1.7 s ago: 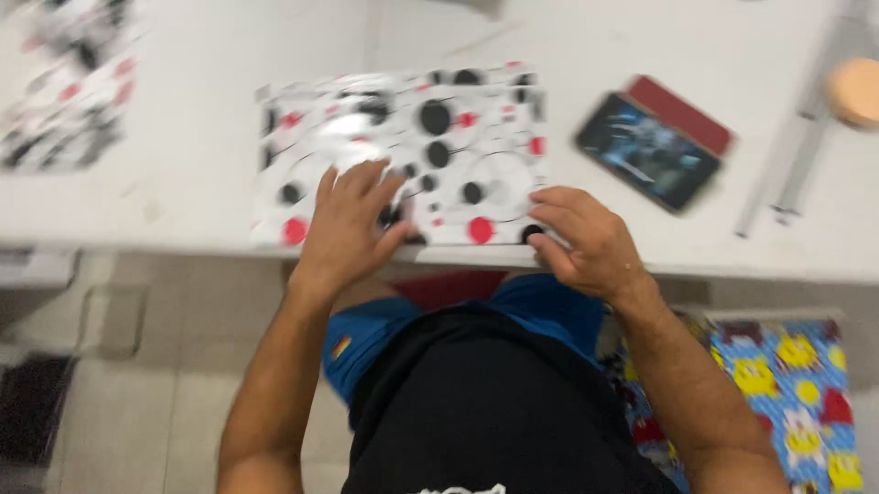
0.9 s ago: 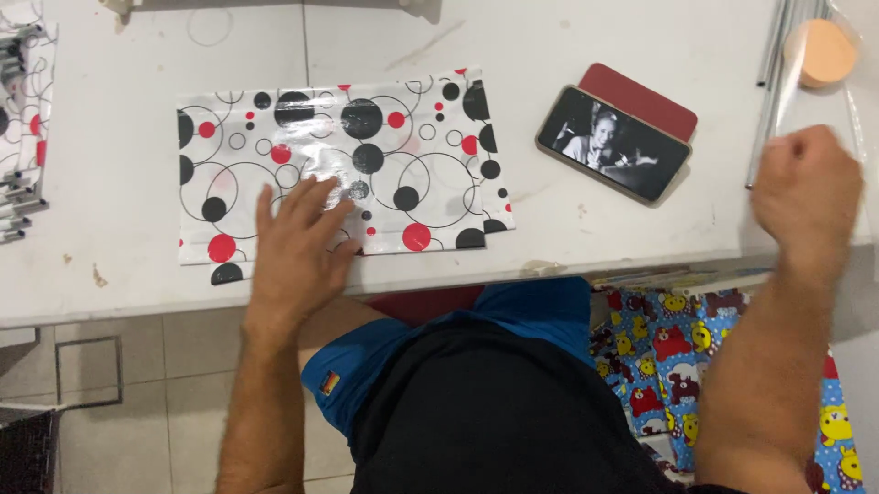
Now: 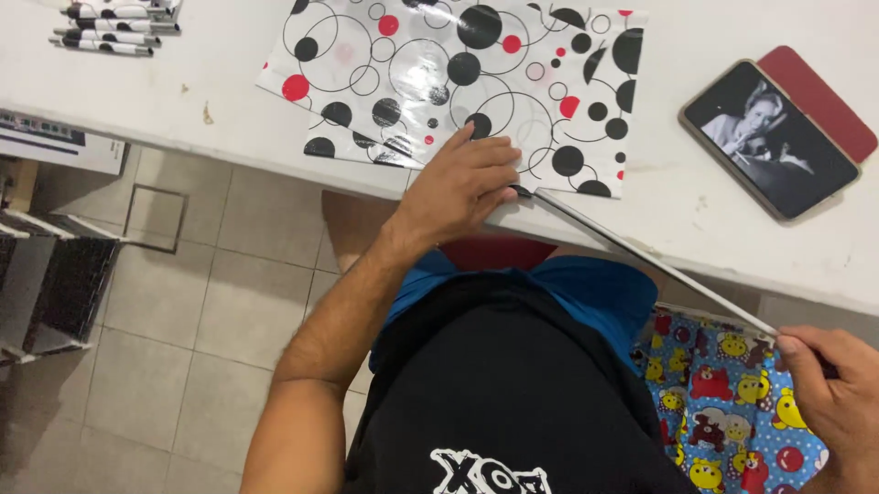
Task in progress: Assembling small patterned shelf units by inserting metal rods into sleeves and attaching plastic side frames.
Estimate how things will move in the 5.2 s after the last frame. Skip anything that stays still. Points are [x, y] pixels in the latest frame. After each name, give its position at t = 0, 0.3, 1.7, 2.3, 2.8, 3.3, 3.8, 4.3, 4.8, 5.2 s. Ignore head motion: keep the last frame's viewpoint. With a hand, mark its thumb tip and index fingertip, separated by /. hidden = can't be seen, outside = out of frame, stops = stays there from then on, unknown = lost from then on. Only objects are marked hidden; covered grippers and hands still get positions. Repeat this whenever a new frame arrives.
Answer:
polka-dot plastic shelf sheet: [426, 80] [425, 83] [421, 62] [425, 88] [422, 87] [411, 57] [434, 65] [426, 67] [434, 71] [436, 61]
silver metal rod: [657, 266] [658, 270] [471, 166] [435, 159] [417, 153] [388, 137] [402, 144] stops
right hand: [789, 335]/[780, 332] [787, 339]/[777, 337] [593, 234]/[593, 208] [586, 238]/[584, 212] [555, 221]/[556, 199] [800, 177]/[813, 165] outside outside outside outside

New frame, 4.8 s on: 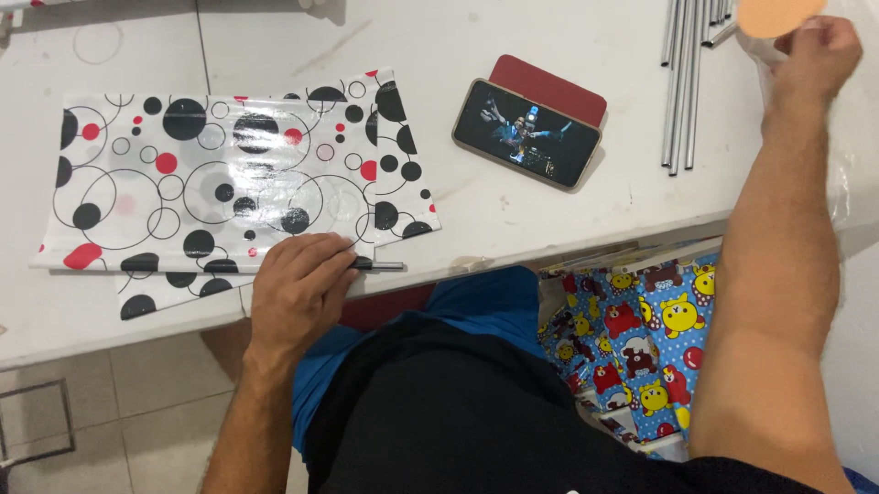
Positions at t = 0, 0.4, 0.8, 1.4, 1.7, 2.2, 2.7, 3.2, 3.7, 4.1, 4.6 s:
polka-dot plastic shelf sheet: [213, 185] [210, 176] [207, 174] [200, 179] [199, 177] [201, 191] [205, 188] [206, 188] [197, 185] [181, 184] [200, 189]
silver metal rod: [222, 266] [222, 262] [222, 259] [221, 261] [202, 257] [208, 266] stops
silver metal rod: hidden hidden [677, 72] [709, 83] [590, 79] [534, 190] [500, 173] [491, 180] [509, 176] [336, 146] [261, 99]
round peach-colored container: [777, 11] [847, 5] [786, 24] stops
clear plastic bag: [824, 103] [782, 87] [777, 103] stops
left hand: [356, 264]/[354, 255] [355, 257]/[352, 250] [355, 255]/[353, 246] [354, 257]/[351, 249] [340, 279]/[327, 252] [350, 136]/[359, 120] [354, 140]/[360, 119] [358, 141]/[360, 119] [340, 132]/[354, 140] [349, 150]/[344, 146] [310, 98]/[316, 104]
right hand: [812, 20]/[809, 16] [856, 27]/[847, 22] [662, 82]/[694, 77] [717, 90]/[702, 103] [691, 166]/[682, 154] [626, 222]/[624, 202] [592, 210]/[587, 198] [580, 211]/[581, 208] [532, 178]/[528, 177] [402, 170]/[398, 149] [438, 97]/[450, 100]

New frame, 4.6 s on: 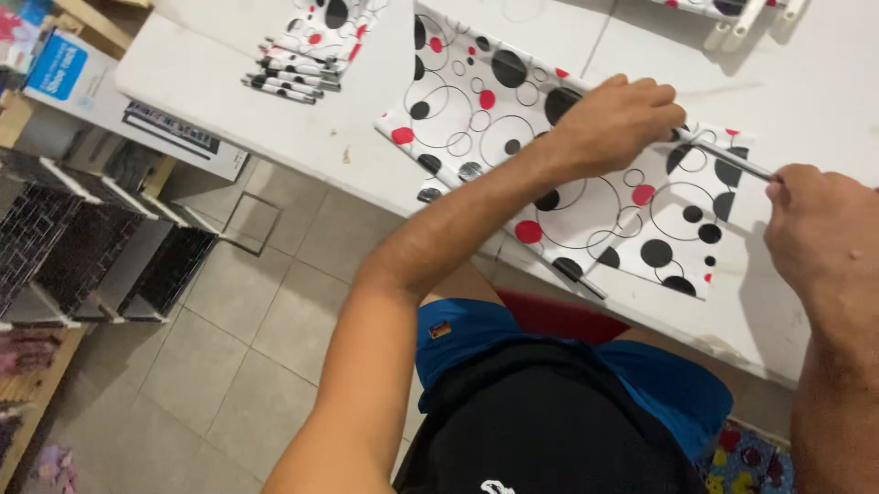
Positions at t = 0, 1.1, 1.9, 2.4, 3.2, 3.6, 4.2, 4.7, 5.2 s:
polka-dot plastic shelf sheet: [529, 148] [512, 150] [556, 120] [552, 126] [564, 126] [564, 126] [522, 133] [543, 126] [528, 131]
silver metal rod: [489, 213] [489, 213] [505, 195] [511, 192] [526, 193] stops
silver metal rod: [618, 107] [568, 92] [580, 67] [580, 67] [580, 67] [580, 67] [559, 76] [577, 62] [558, 68]
white plastic side frame: hidden hidden hidden outside [677, 225] [746, 185] [716, 192] [727, 199] [719, 195]
left hand: [666, 127]/[664, 134] [655, 120]/[647, 123] [558, 239]/[562, 221] [564, 237]/[565, 223] [627, 313]/[629, 298] [640, 237]/[646, 217] [635, 109]/[644, 102] [667, 81]/[675, 69] [660, 87]/[661, 94]
right hand: [773, 185]/[782, 194] [730, 171]/[726, 158] unknown

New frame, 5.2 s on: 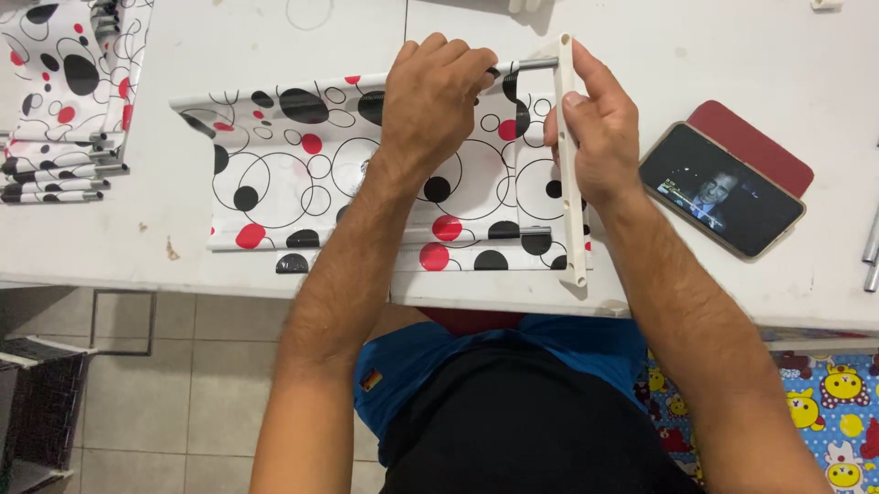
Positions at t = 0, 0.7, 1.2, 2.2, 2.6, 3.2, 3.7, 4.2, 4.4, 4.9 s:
polka-dot plastic shelf sheet: [360, 165] [358, 160] [364, 170] [369, 162] [320, 183] [330, 180] [380, 174] [382, 174] [362, 151] [440, 93]
silver metal rod: [382, 240] [382, 240] [382, 240] [381, 242] [398, 275] [381, 267] [391, 253] [403, 263] [370, 255] [326, 136]
silver metal rod: [365, 82] [368, 82] [372, 96] [377, 87] [284, 113] [298, 109] [365, 102] [382, 93] [355, 52] [601, 89]
white plastic side frame: [570, 162] [569, 163] [555, 157] [526, 142] [523, 127] [530, 125] [543, 132] [551, 132] [569, 150] [461, 175]
left hand: [478, 70]/[482, 77] [475, 75]/[481, 86] [491, 71]/[491, 70] [517, 225]/[510, 219] [538, 230]/[524, 221] [514, 229]/[526, 223] [521, 222]/[535, 210] [535, 273]/[545, 259] [429, 265]/[427, 236] [352, 152]/[341, 121]
right hand: [570, 96]/[572, 38] [565, 96]/[571, 36] [542, 103]/[565, 35] [529, 215]/[544, 150] [556, 187]/[541, 151] [579, 187]/[551, 140] [560, 197]/[559, 140] [562, 198]/[567, 147] [566, 224]/[577, 160] [592, 141]/[634, 112]

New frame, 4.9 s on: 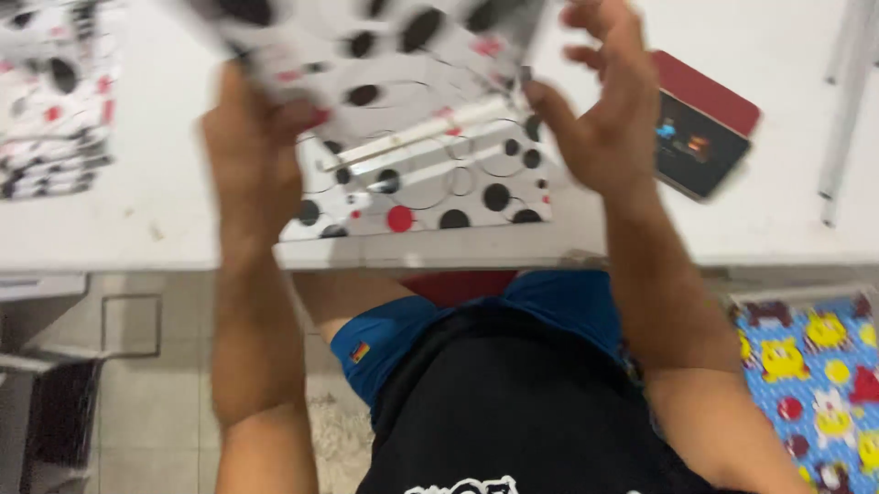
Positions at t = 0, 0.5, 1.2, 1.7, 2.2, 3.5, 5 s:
polka-dot plastic shelf sheet: [385, 48] [433, 58] [361, 99] [389, 137] [377, 127] [377, 127] [360, 134]
silver metal rod: [275, 89] [320, 89] [167, 60] [385, 56] [385, 47] [385, 47] [356, 40]
silver metal rod: [529, 27] [540, 47] [465, 148] [382, 215] stops
white plastic side frame: [419, 133] [432, 136] [213, 205] [208, 170] [203, 134] stops
white plastic side frame: hidden hidden hidden hidden hidden [595, 155] [557, 126]
left hand: [307, 110]/[291, 78] [333, 108]/[332, 91] [190, 39]/[187, 43] [308, 69]/[311, 31] [335, 142]/[341, 108] [500, 92]/[494, 96] [469, 35]/[472, 45]
right hand: [527, 80]/[566, 50] [533, 52]/[524, 46] [435, 217]/[427, 174] [668, 76]/[670, 63] unknown

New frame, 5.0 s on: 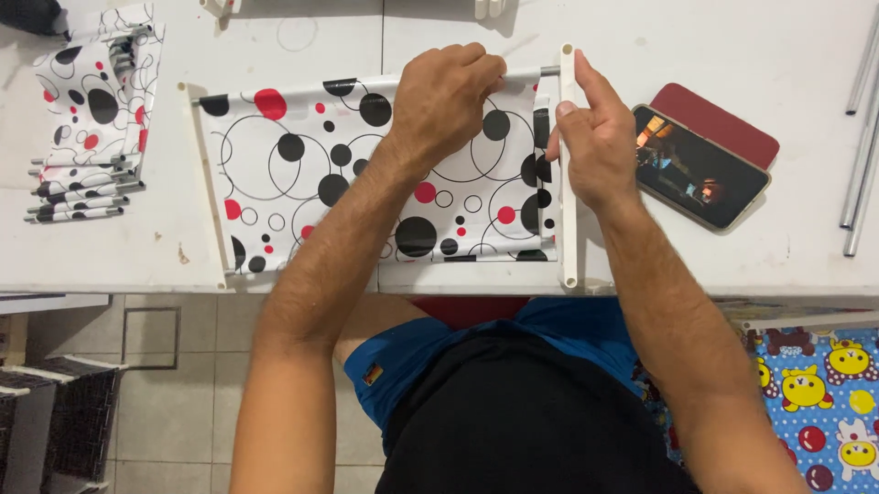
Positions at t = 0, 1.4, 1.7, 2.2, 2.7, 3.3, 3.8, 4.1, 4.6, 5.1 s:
polka-dot plastic shelf sheet: [378, 172] [389, 170] [390, 163] [389, 167] [389, 166] [386, 168] [385, 170] [381, 160] [357, 168] [316, 138]
silver metal rod: [376, 86] [403, 95] [405, 89] [395, 94] [393, 91] [390, 94] [388, 97] [379, 77] [339, 75] [275, 27]
silver metal rod: [391, 263] [386, 251] [393, 246] [397, 256] [397, 256] [391, 255] [388, 256] [391, 252] [386, 285] [370, 257]
white plastic side frame: [206, 185] [232, 166] [233, 166] [229, 185] [225, 183] [224, 181] [226, 181] [212, 164] [129, 222] [65, 186]
white plastic side frame: [569, 165] [555, 174] [557, 163] [558, 150] [557, 149] [555, 150] [552, 148] [556, 145] [614, 153] [622, 88]
left hand: [483, 79]/[486, 89] [525, 262]/[533, 243] [535, 232]/[535, 236] [536, 223]/[548, 225] [551, 265]/[551, 228] [529, 234]/[542, 235] [527, 233]/[532, 237] [224, 204]/[186, 209] [127, 247]/[169, 246] [99, 241]/[151, 233]
right hand: [564, 106]/[574, 53] [549, 221]/[571, 168] [557, 203]/[572, 155] [561, 190]/[570, 146] [561, 191]/[572, 148] [563, 192]/[575, 153] [556, 194]/[563, 154] [556, 196]/[569, 144] [605, 212]/[569, 207] [598, 154]/[568, 143]

